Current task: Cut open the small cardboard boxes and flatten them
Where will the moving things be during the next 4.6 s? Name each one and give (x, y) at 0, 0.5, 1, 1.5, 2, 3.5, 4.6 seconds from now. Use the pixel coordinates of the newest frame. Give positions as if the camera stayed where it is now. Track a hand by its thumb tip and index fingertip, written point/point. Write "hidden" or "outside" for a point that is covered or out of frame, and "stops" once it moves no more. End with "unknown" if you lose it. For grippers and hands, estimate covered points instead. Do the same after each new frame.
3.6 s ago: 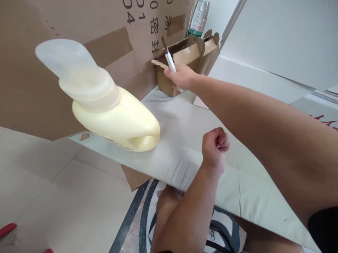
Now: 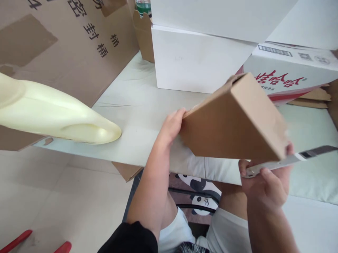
white utility knife: (285, 161) (291, 161) (261, 151) (268, 164) (300, 155) (285, 150) (295, 144)
small brown cardboard box with taped bottom: (235, 123) (225, 138) (221, 131) (223, 131) (227, 139) (222, 141) (224, 141)
left hand: (184, 108)/(190, 117) (205, 128)/(202, 142) (196, 122)/(195, 115) (221, 131)/(228, 127) (233, 141)/(230, 148) (224, 136)/(218, 146) (224, 136)/(219, 146)
right hand: (258, 163)/(284, 141) (261, 154)/(270, 142) (246, 150)/(252, 137) (271, 163)/(270, 148) (296, 142)/(277, 138) (240, 139)/(234, 136) (242, 142)/(235, 142)

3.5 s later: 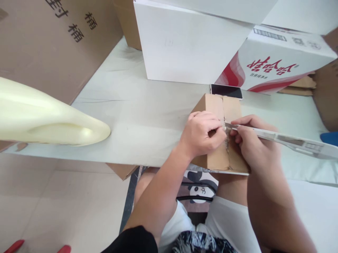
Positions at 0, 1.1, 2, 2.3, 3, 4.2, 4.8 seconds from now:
white utility knife: (283, 139) (294, 132) (301, 129) (331, 135) hidden (299, 140) (285, 135)
small brown cardboard box with taped bottom: (219, 134) (221, 133) (222, 134) (232, 133) (244, 131) (281, 131) (262, 123)
left hand: (222, 128)/(216, 139) (221, 128)/(216, 139) (221, 123)/(212, 136) (225, 121)/(223, 135) (243, 118)/(231, 130) (280, 169)/(302, 126) (261, 133)/(238, 118)
right hand: (237, 130)/(231, 127) (239, 133)/(233, 134) (243, 138)/(239, 147) (271, 131)/(260, 142) unknown

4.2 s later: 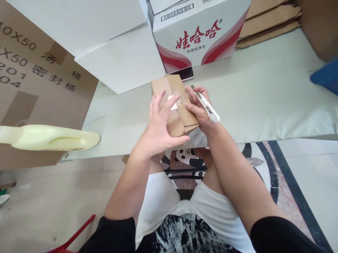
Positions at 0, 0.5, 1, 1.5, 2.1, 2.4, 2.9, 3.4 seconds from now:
white utility knife: (206, 105) (214, 102) (201, 106) (217, 102) (216, 102) (214, 101) (210, 106) (195, 111)
small brown cardboard box with taped bottom: (174, 105) (155, 105) (160, 131) (165, 130) (169, 115) (168, 116) (154, 114) (154, 111)
left hand: (189, 138)/(178, 97) (127, 117)/(116, 112) unknown
right hand: (185, 106)/(193, 93) (195, 96)/(199, 92) (182, 104)/(185, 100) (200, 95)/(204, 94) (202, 97)/(210, 92) (198, 97)/(209, 91) (186, 99)/(193, 99) (175, 119)/(187, 105)

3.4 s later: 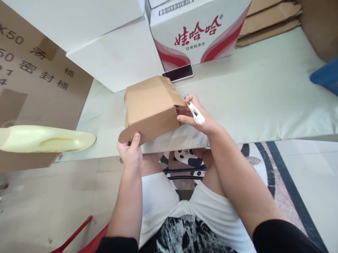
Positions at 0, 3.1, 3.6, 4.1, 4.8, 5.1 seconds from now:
white utility knife: (195, 112) (197, 119) (188, 118) (201, 109) (213, 104) (205, 110)
small brown cardboard box with taped bottom: (152, 111) (159, 149) (158, 144) (162, 137) (129, 106) (141, 101)
right hand: (175, 120)/(186, 106) (179, 123)/(179, 116) (173, 123)/(181, 110) (180, 106)/(194, 101) (185, 100)/(186, 103) (176, 111)/(173, 105)

